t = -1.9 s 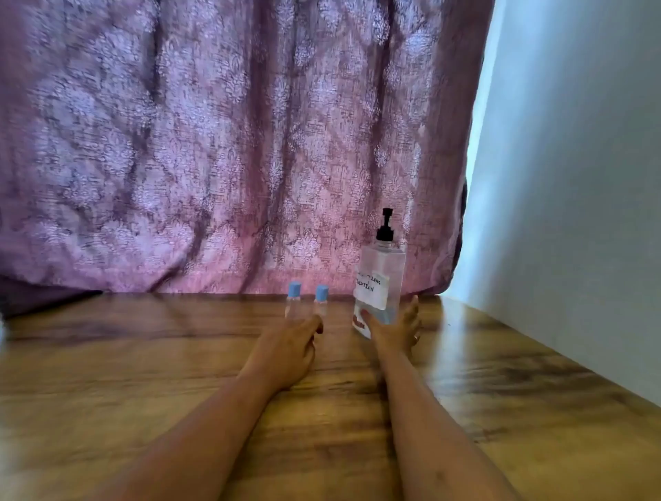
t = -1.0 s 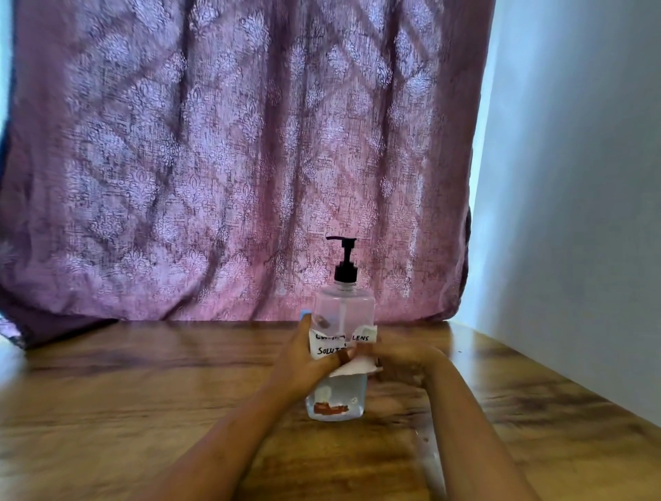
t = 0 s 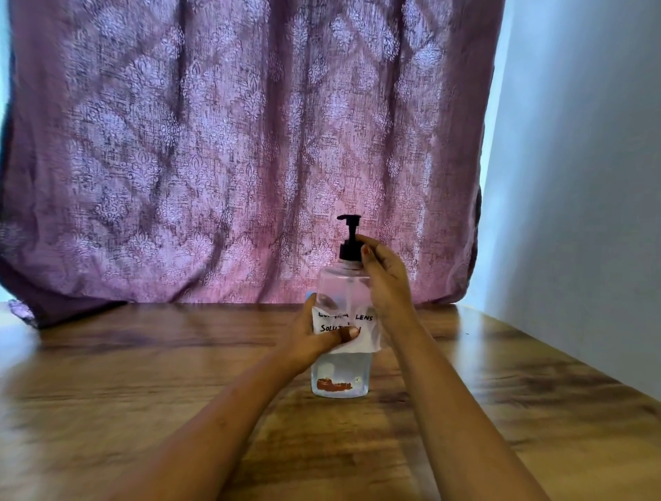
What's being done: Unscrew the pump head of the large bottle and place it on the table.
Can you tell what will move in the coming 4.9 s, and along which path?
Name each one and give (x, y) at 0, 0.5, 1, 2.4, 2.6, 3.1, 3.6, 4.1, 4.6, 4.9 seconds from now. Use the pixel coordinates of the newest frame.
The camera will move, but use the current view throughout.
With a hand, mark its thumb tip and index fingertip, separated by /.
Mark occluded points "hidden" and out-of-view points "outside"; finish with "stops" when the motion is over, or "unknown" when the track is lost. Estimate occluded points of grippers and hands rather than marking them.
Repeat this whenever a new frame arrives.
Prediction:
black pump head with tube: (351, 246) (351, 245) (351, 246) (355, 242) (358, 242) (357, 238) (381, 226) (419, 146) (502, 4) (511, 3)
right hand: (359, 248)/(352, 237) (361, 246)/(350, 243) (351, 251)/(345, 243) (336, 248)/(345, 235) (340, 247)/(352, 235) (341, 245)/(347, 233) (367, 233)/(374, 222) (403, 156)/(412, 146) (458, 52)/(480, 31) (447, 80)/(485, 42)

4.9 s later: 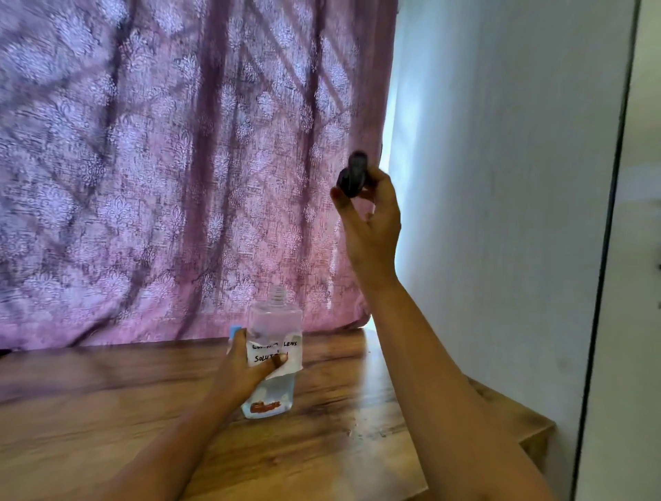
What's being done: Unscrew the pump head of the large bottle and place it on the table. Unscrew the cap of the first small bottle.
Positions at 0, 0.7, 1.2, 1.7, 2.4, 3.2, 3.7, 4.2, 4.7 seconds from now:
large clear labeled bottle: (272, 357) (274, 353) (274, 351) (274, 351) (301, 343) (305, 339) stops
black pump head with tube: (352, 180) (315, 362) (316, 390) (323, 388) stops
small clear bottle: hidden hidden hidden hidden (260, 352) (260, 352) (260, 352) (256, 350) (238, 363)
small blue cap: hidden hidden hidden hidden (261, 333) (261, 333) (261, 333) (258, 333) (240, 341)
left hand: (285, 356)/(262, 333) (274, 357)/(261, 340) (279, 353)/(261, 333) (279, 354)/(260, 331) (281, 365)/(281, 344) (252, 360)/(258, 346) (243, 360)/(246, 346) (228, 367)/(232, 350) (228, 368)/(229, 354)
right hand: (334, 189)/(354, 169) (319, 371)/(305, 355) (322, 391)/(299, 386) (273, 379)/(289, 331) (276, 363)/(326, 315) (277, 334)/(296, 301) (251, 356)/(268, 319) (239, 342)/(273, 328) (223, 358)/(232, 352)

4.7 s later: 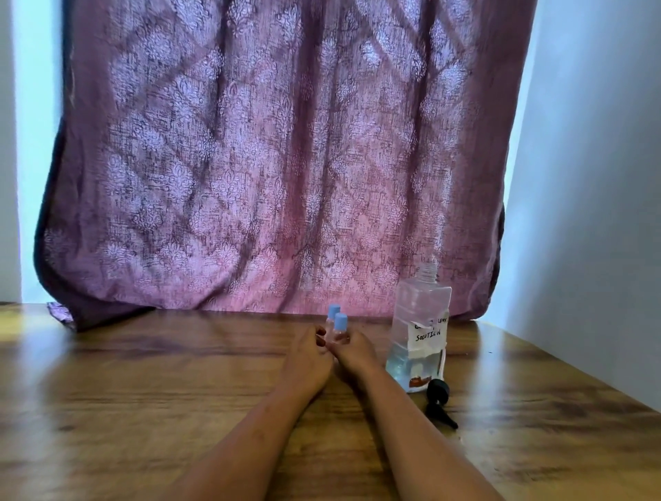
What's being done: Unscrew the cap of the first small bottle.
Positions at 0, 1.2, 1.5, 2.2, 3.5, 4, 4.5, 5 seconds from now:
small clear bottle: (339, 346) (329, 359) stops
right hand: (324, 339)/(332, 333) (322, 335)/(326, 329) (324, 336)/(326, 329) (314, 333)/(316, 320) (327, 330)/(316, 327) (323, 333)/(320, 326) (320, 337)/(331, 331) (328, 338)/(323, 329)

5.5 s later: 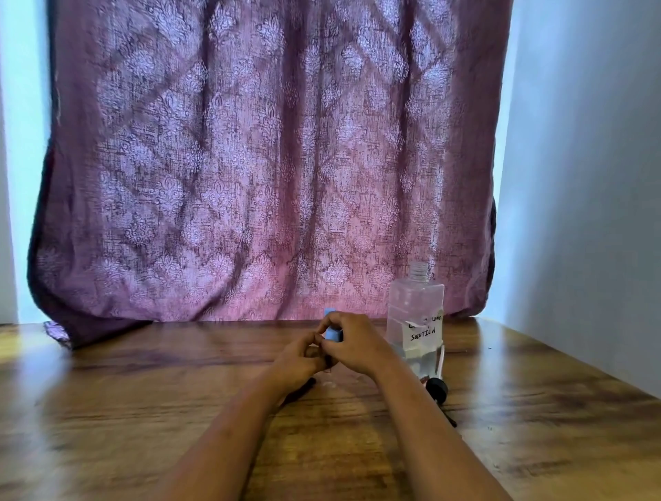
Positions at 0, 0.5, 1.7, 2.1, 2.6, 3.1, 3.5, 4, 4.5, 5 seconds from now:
small blue cap: (332, 334) (331, 334) (332, 333) (331, 332) (333, 298) (333, 310) (327, 312) (296, 312) (278, 359) (275, 358)
left hand: (334, 361)/(334, 341) (333, 360)/(334, 340) (333, 357)/(332, 343) (334, 359)/(333, 333) (327, 363)/(332, 352) (335, 352)/(334, 340) (327, 319)/(320, 302) (306, 316)/(296, 309) (279, 356)/(273, 351) (306, 358)/(315, 327)
right hand: (318, 340)/(317, 332) (319, 337)/(317, 332) (323, 338)/(313, 326) (330, 340)/(308, 321) (327, 309)/(316, 279) (322, 306)/(327, 303) (324, 297)/(330, 296) (337, 293)/(333, 296) (317, 375)/(318, 351) (321, 299)/(334, 276)

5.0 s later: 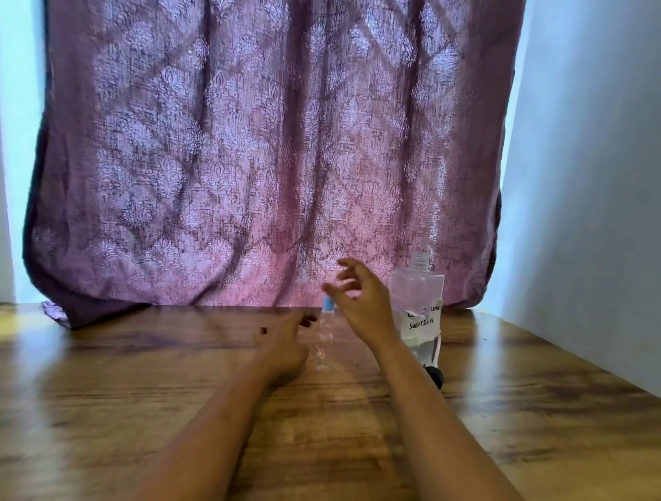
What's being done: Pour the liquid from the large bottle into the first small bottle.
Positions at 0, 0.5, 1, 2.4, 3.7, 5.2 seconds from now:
large clear labeled bottle: (415, 320) (415, 320) (405, 309) (385, 324) stops
left hand: (304, 344)/(313, 314) (334, 351)/(336, 339) (327, 346)/(326, 331) (326, 337)/(325, 327) stops
right hand: (321, 286)/(334, 263) (387, 271)/(442, 261) (366, 298)/(398, 256) (356, 334)/(333, 292) (354, 336)/(327, 296) (356, 342)/(330, 300)

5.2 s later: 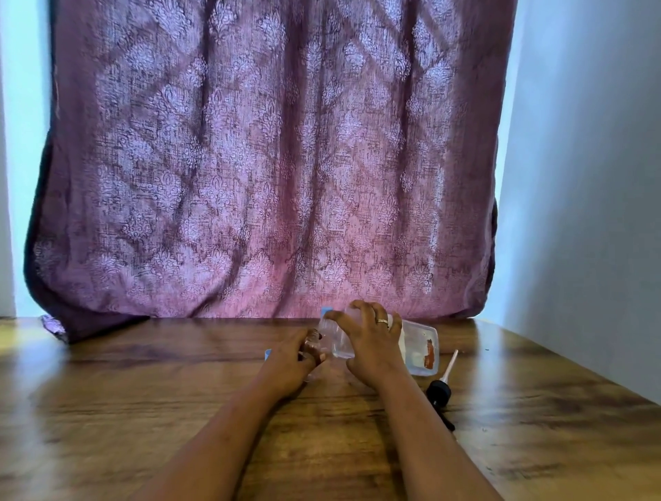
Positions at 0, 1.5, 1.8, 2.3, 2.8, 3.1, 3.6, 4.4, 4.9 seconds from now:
large clear labeled bottle: (380, 340) (377, 330) stops
right hand: (354, 354)/(327, 310) (357, 347)/(319, 312) (361, 345)/(319, 312) (363, 343)/(320, 313) (360, 341)/(320, 312) (359, 342)/(319, 312) (364, 343)/(319, 312) (361, 345)/(318, 314) (360, 345)/(318, 314)

